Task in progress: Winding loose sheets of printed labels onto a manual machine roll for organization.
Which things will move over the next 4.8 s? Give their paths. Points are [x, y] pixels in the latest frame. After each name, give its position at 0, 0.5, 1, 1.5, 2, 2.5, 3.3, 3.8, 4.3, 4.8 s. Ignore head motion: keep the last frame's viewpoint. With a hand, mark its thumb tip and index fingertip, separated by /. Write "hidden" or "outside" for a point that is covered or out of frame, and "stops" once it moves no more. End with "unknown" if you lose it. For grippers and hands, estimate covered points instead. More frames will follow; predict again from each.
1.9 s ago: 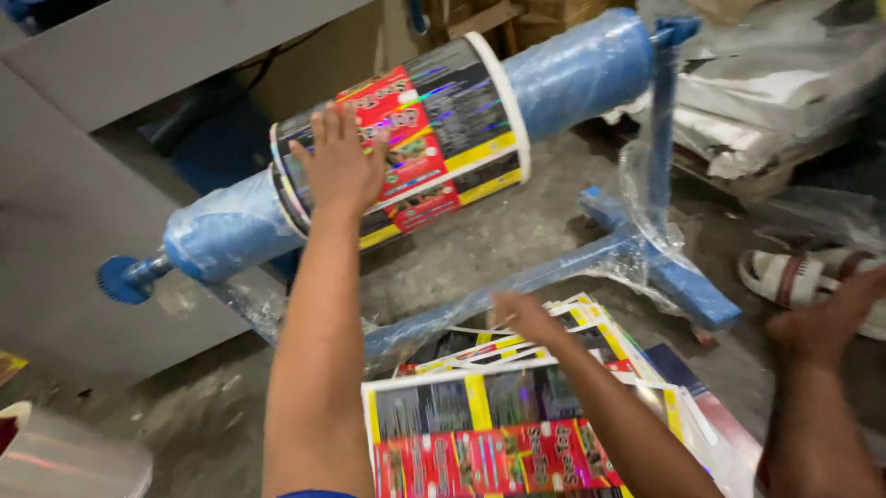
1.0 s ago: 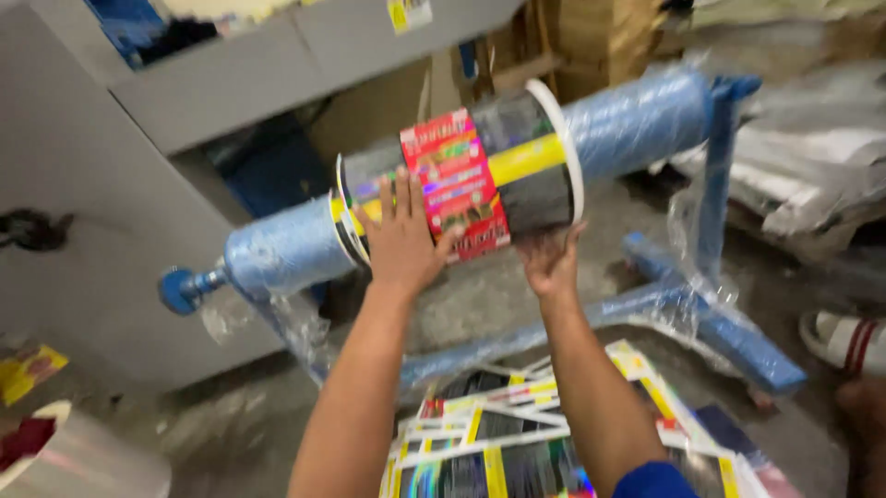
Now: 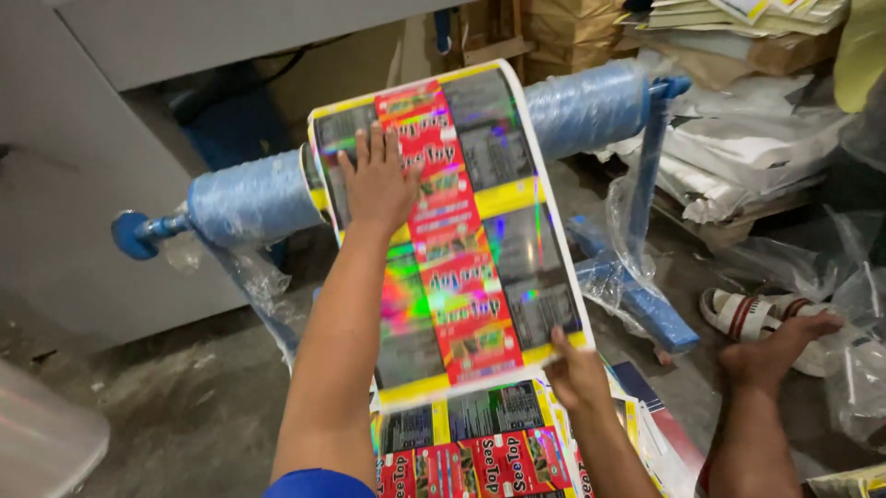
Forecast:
red and black SeeTop label sheet: [446, 232] [465, 295] [476, 327] [467, 299] [497, 454] [470, 483] stops
red and black SeeTop label sheet: hidden hidden hidden hidden [492, 121] [448, 119] [452, 223] [467, 296] [478, 328] [441, 339]
left hand: [419, 164]/[388, 131] [433, 153]/[395, 114] [487, 139]/[449, 99] [520, 139]/[478, 93] [473, 119]/[443, 101] [410, 150]/[391, 124] [434, 145]/[412, 113] [464, 140]/[425, 107] [487, 144]/[445, 104] [475, 150]/[455, 103]
right hand: [559, 336]/[560, 334] [547, 315]/[536, 303] [565, 341]/[553, 328] [529, 332]/[521, 327] [541, 405]/[534, 378] [524, 228]/[504, 228] [577, 355]/[575, 347] [532, 312]/[526, 301] [543, 330]/[532, 318] [517, 376]/[510, 369]

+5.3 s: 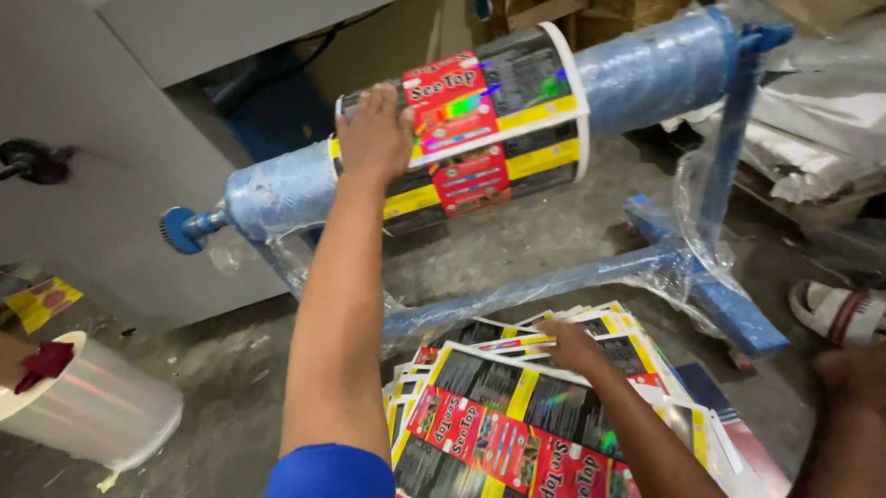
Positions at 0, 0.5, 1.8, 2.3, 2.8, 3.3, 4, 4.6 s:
red and black SeeTop label sheet: [505, 445] [553, 475] [553, 475] [553, 475] [553, 475] hidden hidden hidden
red and black SeeTop label sheet: [454, 100] [453, 126] [500, 295] [500, 318] [492, 291] [500, 415] [534, 466] [534, 466]
red and black SeeTop label sheet: hidden hidden hidden hidden hidden [461, 99] [455, 122] [483, 209]
left hand: [405, 113]/[385, 88] [407, 147]/[396, 123] [438, 115]/[421, 129] [545, 116]/[500, 61] [561, 113]/[507, 59] [524, 100]/[484, 67] [443, 148]/[420, 119] [448, 117]/[425, 87]
right hand: [535, 345]/[533, 328] [549, 168]/[550, 163] [655, 290]/[638, 272] [602, 343]/[590, 335] [578, 322]/[569, 318] [577, 386]/[569, 366] [591, 148]/[566, 147] [604, 317]/[602, 310]

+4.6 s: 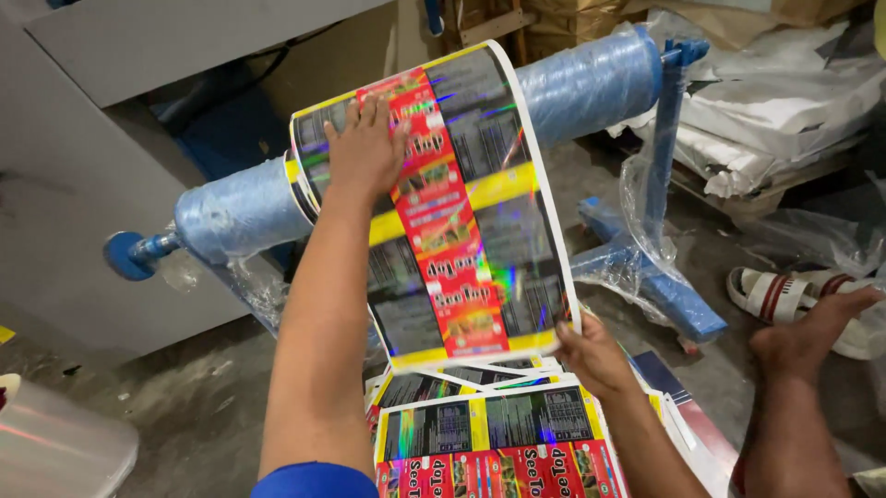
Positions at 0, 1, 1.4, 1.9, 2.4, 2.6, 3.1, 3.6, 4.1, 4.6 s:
red and black SeeTop label sheet: [440, 219] [472, 309] [458, 293] [432, 337] [485, 448] [478, 461] stops
red and black SeeTop label sheet: hidden hidden hidden [405, 109] [403, 105] [411, 108] [434, 173] [460, 275] [476, 332] [467, 303]
left hand: [405, 127]/[382, 98] [438, 111]/[414, 117] [516, 109]/[470, 58] [518, 112]/[470, 64] [390, 108]/[362, 90] [396, 119]/[369, 98] [404, 149]/[376, 112] [408, 126]/[382, 96] [407, 120]/[385, 99] [527, 126]/[478, 63]
right hand: [565, 319]/[563, 312] [597, 326]/[581, 308] [556, 319]/[549, 322] [513, 370]/[515, 372] [517, 374]/[508, 358] [520, 237]/[504, 234] [552, 226]/[550, 225] [571, 321]/[558, 297] [590, 275]/[577, 267] [548, 302]/[541, 300]

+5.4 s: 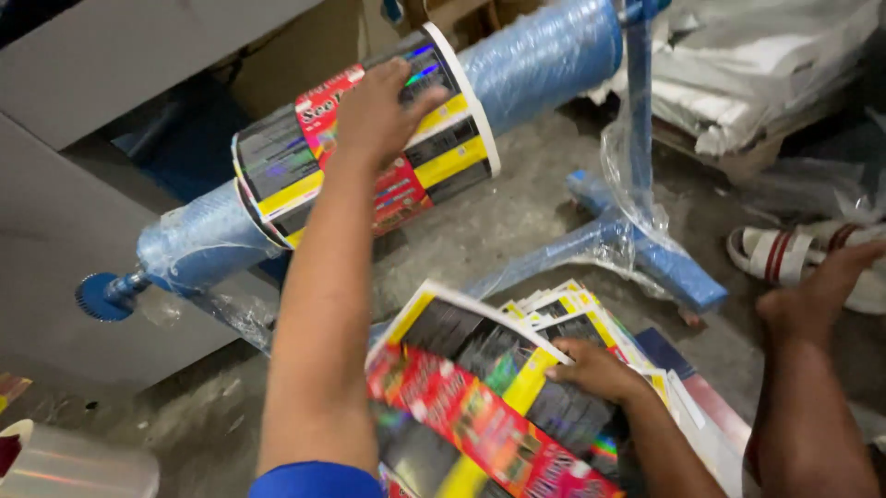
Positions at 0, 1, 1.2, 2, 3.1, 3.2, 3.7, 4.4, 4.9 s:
roll of printed labels on blue roller: [365, 141] [372, 135] [379, 144] [381, 139] [377, 127] [376, 123] [390, 137] stops
red and black SeeTop label sheet: [487, 422] [501, 443] [501, 443] [501, 443] [501, 443] [501, 443] hidden hidden hidden
red and black SeeTop label sheet: [349, 118] [367, 140] [383, 170] [448, 288] [450, 280] [451, 279] [512, 430] [478, 453] [478, 453]
red and black SeeTop label sheet: hidden hidden hidden hidden hidden hidden [377, 112] [381, 137] [420, 215]
left hand: [435, 97]/[387, 56] [365, 164]/[347, 154] [365, 161]/[347, 140] [363, 116]/[338, 91] [484, 101]/[414, 46] [485, 102]/[414, 48] [427, 88]/[383, 74] [392, 155]/[359, 130] [372, 127]/[339, 100]
right hand: [543, 366]/[535, 353] [489, 156]/[487, 151] [502, 202]/[510, 183] [533, 283]/[525, 269] [526, 289]/[519, 288] [523, 288]/[515, 288] [554, 367]/[549, 346] [508, 156]/[507, 154] [567, 322]/[562, 311]

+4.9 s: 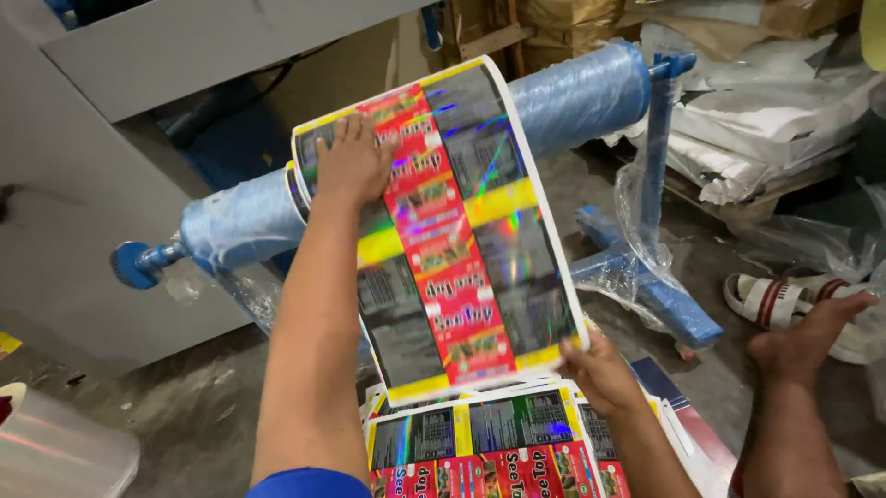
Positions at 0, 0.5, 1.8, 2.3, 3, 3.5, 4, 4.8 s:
red and black SeeTop label sheet: [436, 228] [456, 303] [492, 470] [492, 470] [492, 470] hidden hidden hidden
red and black SeeTop label sheet: hidden hidden [408, 127] [420, 181] [460, 292] [471, 323] [467, 387] [497, 462]
red and black SeeTop label sheet: hidden hidden hidden hidden hidden hidden [403, 120] [416, 170]
left hand: [395, 142]/[365, 115] [391, 134]/[365, 110] [375, 143]/[347, 115] [389, 192]/[366, 159] [379, 135]/[356, 110] [379, 134]/[365, 118] [389, 143]/[363, 116] [396, 189]/[367, 164]
right hand: [565, 345]/[561, 334] [535, 296]/[530, 291] [521, 349]/[515, 340] [529, 228]/[526, 228] [575, 299]/[548, 280] [598, 307]/[580, 295] [558, 389]/[549, 384] [522, 197]/[518, 199]

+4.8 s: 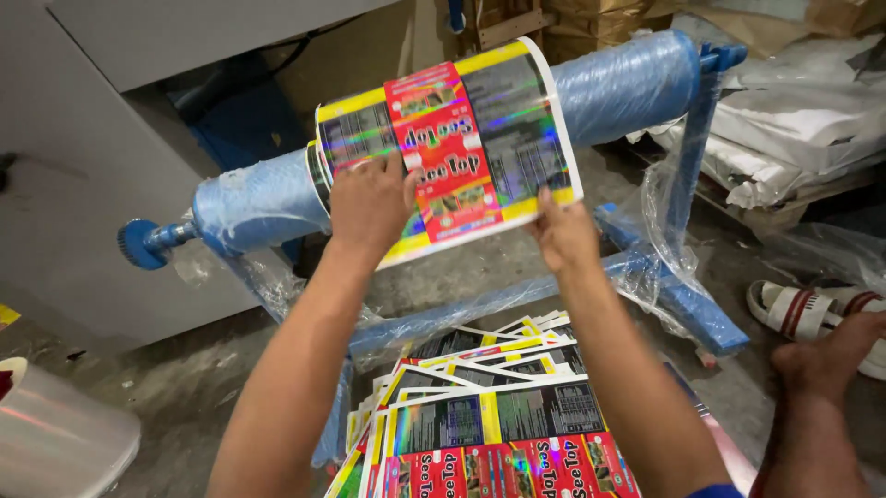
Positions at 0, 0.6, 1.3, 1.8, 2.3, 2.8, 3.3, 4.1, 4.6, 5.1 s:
roll of printed labels on blue roller: [436, 145] [426, 136] [441, 134] [438, 124] [432, 132] [437, 146] [439, 141] [432, 140] [439, 142] [446, 122]
red and black SeeTop label sheet: [446, 155] [477, 258] [504, 306] [496, 274] [502, 429] [405, 462] stops
red and black SeeTop label sheet: hidden hidden hidden hidden [426, 101] [431, 127] [462, 187] [497, 327] [488, 311] [461, 302]
left hand: [419, 175]/[390, 148] [397, 123]/[369, 94] [419, 114]/[384, 88] [530, 108]/[478, 53] [469, 89]/[436, 63] [379, 140]/[369, 129] [401, 131]/[376, 96] [403, 125]/[384, 97] [547, 123]/[494, 61] [558, 122]/[505, 56]
right hand: [547, 191]/[542, 193] [608, 379]/[588, 357] [622, 315]/[605, 295] [559, 316]/[552, 310] [556, 391]/[548, 369] [551, 172]/[529, 170] [574, 266]/[572, 264] [615, 309]/[599, 296] [567, 314]/[558, 310] [536, 350]/[530, 345]

